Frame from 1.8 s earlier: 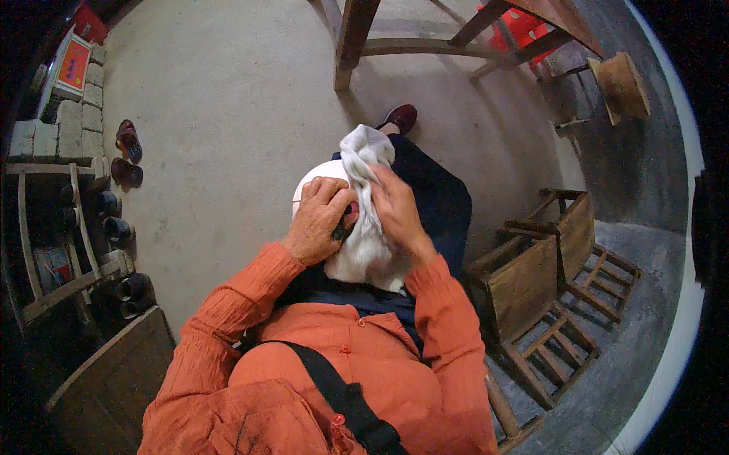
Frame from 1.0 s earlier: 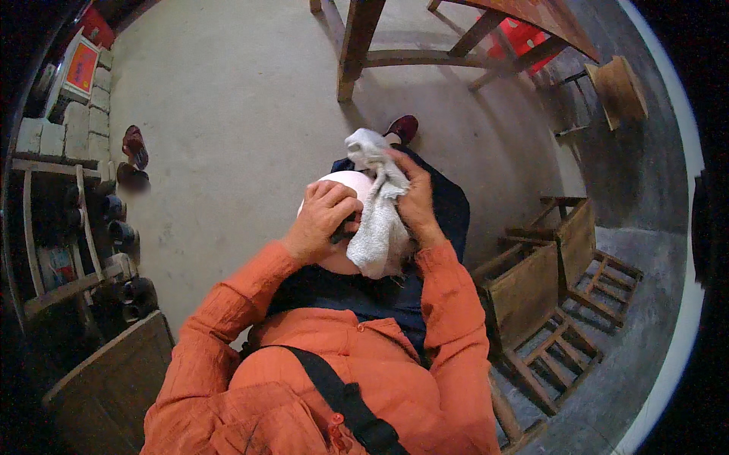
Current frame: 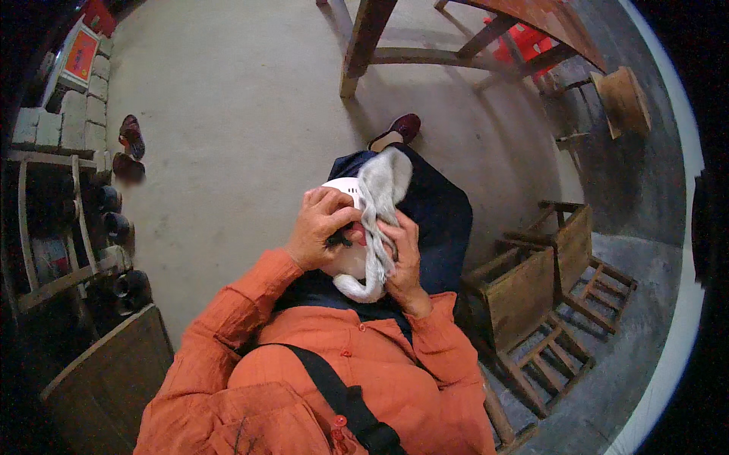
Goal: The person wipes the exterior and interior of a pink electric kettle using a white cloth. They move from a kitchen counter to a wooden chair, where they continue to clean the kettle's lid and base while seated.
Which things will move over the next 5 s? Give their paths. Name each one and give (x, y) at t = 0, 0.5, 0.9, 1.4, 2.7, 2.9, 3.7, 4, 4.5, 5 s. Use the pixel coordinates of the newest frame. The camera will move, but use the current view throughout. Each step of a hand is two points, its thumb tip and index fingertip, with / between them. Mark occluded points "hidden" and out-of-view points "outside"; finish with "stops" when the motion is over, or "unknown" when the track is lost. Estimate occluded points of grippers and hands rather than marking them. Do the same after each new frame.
pink electric kettle: (346, 230) (342, 226) (338, 223) (336, 224) (329, 225) (326, 226) (330, 225) (330, 223) (347, 234) (360, 201)
white cloth: (377, 222) (385, 195) (375, 220) (364, 200) (364, 200) (360, 210) (370, 227) (373, 204) (397, 216) (406, 191)
left hand: (355, 235)/(357, 220) (339, 231)/(356, 212) (348, 236)/(359, 217) (347, 228)/(347, 217) (348, 234)/(336, 221) (341, 236)/(322, 220) (327, 212)/(307, 190) (323, 201)/(307, 197) (346, 227)/(343, 201) (356, 235)/(345, 188)
right hand: (373, 239)/(375, 218) (411, 151)/(412, 136) (374, 238)/(376, 211) (366, 189)/(366, 175) (365, 182)/(362, 170) (360, 206)/(362, 191) (370, 230)/(373, 214) (368, 194)/(366, 178) (399, 179)/(392, 171) (407, 153)/(396, 149)

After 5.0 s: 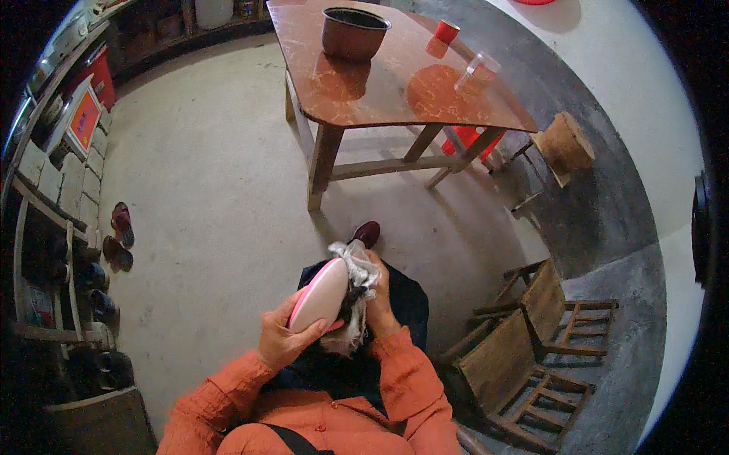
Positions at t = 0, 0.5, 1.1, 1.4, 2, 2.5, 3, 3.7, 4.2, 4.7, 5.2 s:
pink electric kettle: (321, 298) (321, 301) (301, 312) (305, 310) (310, 319) (316, 316) (307, 316) hidden hidden (315, 313) (304, 308)
white cloth: (358, 287) (359, 280) (321, 288) (328, 282) (337, 283) (345, 285) (324, 282) (307, 294) (313, 288) (338, 286) (323, 282)
left hand: (320, 324)/(309, 289) (324, 331)/(309, 296) (321, 337)/(317, 317) (322, 338)/(315, 315) (316, 338)/(316, 314) (322, 348)/(318, 321) (317, 342)/(313, 324) (304, 330)/(306, 306) (315, 335)/(311, 311) (321, 336)/(311, 295) (318, 333)/(315, 311)
right hand: (354, 256)/(346, 255) (352, 250)/(343, 248) (322, 275)/(327, 263) (323, 270)/(327, 260) (327, 261)/(327, 257) (335, 258)/(332, 259) (317, 272)/(319, 260) (289, 309)/(294, 285) (290, 295)/(295, 271) (329, 256)/(317, 260) (318, 265)/(316, 254)

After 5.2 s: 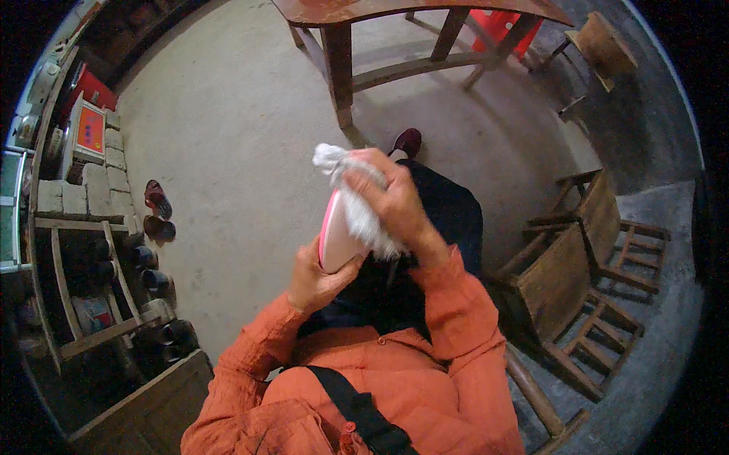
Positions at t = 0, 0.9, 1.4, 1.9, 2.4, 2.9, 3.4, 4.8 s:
pink electric kettle: (341, 234) (352, 239) (355, 238) (353, 243) (336, 240) (351, 228) (351, 231) (356, 226)
white cloth: (357, 201) (379, 202) (391, 208) (374, 208) (362, 213) (380, 202) (385, 205) (383, 199)
left hand: (359, 261)/(354, 236) (364, 260)/(356, 230) (363, 271)/(355, 243) (363, 273)/(353, 245) (363, 262)/(359, 233) (363, 263)/(360, 246) (356, 273)/(352, 246) (366, 262)/(354, 217)
right hand: (347, 183)/(344, 171) (362, 166)/(350, 175) (368, 175)/(357, 181) (359, 181)/(349, 186) (346, 211)/(346, 190) (372, 177)/(361, 174) (373, 169)/(359, 176) (368, 162)/(354, 168)

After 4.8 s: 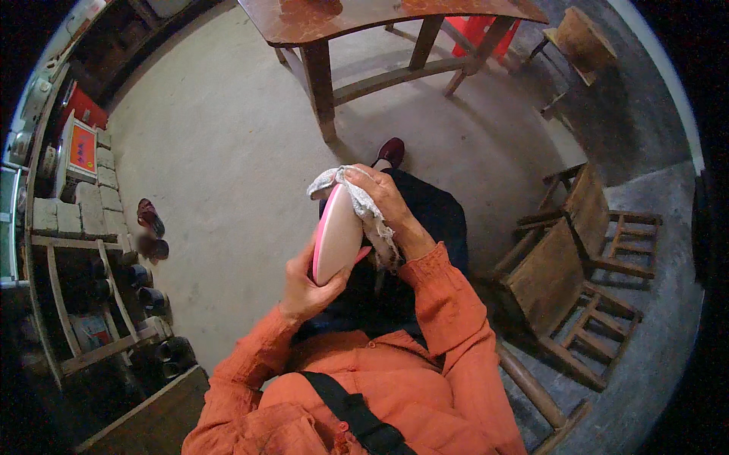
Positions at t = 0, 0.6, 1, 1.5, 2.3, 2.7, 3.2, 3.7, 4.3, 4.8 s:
pink electric kettle: (339, 234) (348, 246) (346, 244) (344, 241) (316, 244) (319, 246) (314, 255) (321, 245) (323, 228) (325, 215)
white cloth: (364, 207) (369, 211) (333, 204) (360, 215) (343, 208) (364, 214) (323, 217) (387, 191) (284, 255) (300, 274)
left hand: (350, 268)/(337, 225) (355, 282)/(350, 250) (344, 262)/(342, 237) (357, 263)/(335, 204) (312, 261)/(305, 234) (318, 265)/(309, 239) (323, 263)/(315, 236) (310, 255)/(306, 232) (314, 259)/(313, 235) (317, 251)/(315, 228)
right hand: (348, 172)/(336, 179) (353, 184)/(344, 188) (317, 229)/(314, 207) (345, 180)/(338, 185) (333, 187)/(334, 177) (353, 196)/(347, 197) (302, 223)/(298, 207) (401, 162)/(397, 147) (339, 232)/(341, 206) (286, 268)/(291, 251)

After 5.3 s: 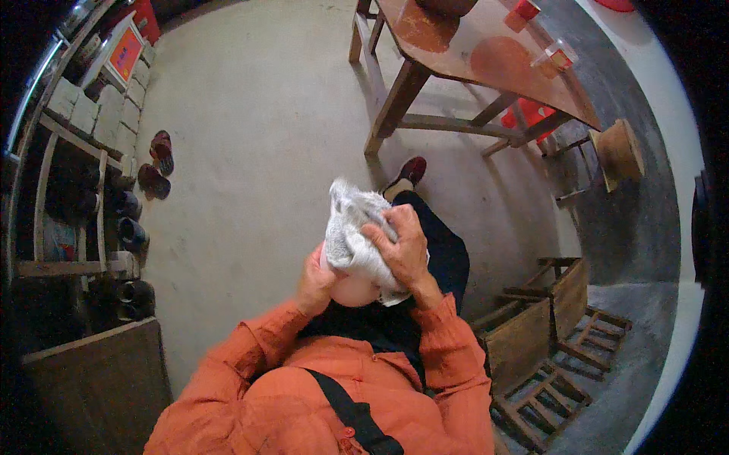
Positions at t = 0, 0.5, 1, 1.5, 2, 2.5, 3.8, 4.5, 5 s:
pink electric kettle: (355, 279) (349, 261) (346, 264) (354, 255) (359, 267) hidden (341, 280) (351, 263) (358, 253)
white cloth: (357, 237) (362, 228) (342, 218) (400, 214) (372, 217) (342, 259) (334, 232) (340, 254) (381, 220)
left hand: (349, 260)/(349, 239) (345, 256)/(346, 236) (337, 255)/(337, 237) (348, 259)/(346, 236) (363, 273)/(358, 238) (367, 281)/(360, 244) (346, 258)/(338, 224) (363, 278)/(353, 236) (367, 278)/(353, 237)
right hand: (366, 226)/(380, 218) (372, 224)/(382, 216) (347, 199)/(357, 193) (411, 213)/(412, 217) (373, 211)/(379, 209) (346, 227)/(351, 219) (332, 227)/(332, 194) (333, 227)/(335, 212) (385, 196)/(378, 200)

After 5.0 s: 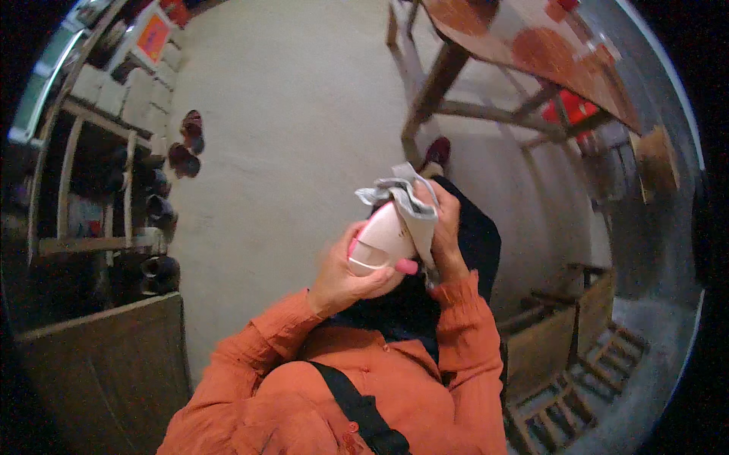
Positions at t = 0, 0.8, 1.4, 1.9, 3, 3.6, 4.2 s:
pink electric kettle: (384, 245) (381, 273) (383, 272) (373, 269) (369, 247) (461, 232) (524, 151)
white cloth: (411, 212) (435, 265) (437, 264) (418, 270) (411, 222) (503, 156) (549, 68)
left hand: (391, 272)/(380, 227) (388, 278)/(398, 240) (300, 275)/(299, 254) (359, 213)/(373, 213) (365, 200)/(368, 198) (341, 264)/(337, 247) unknown
right hand: (418, 187)/(409, 190) (422, 276)/(420, 230) (427, 256)/(419, 230) (407, 268)/(392, 243) (406, 225)/(371, 222) (519, 162)/(453, 171) (566, 59)/(485, 78)

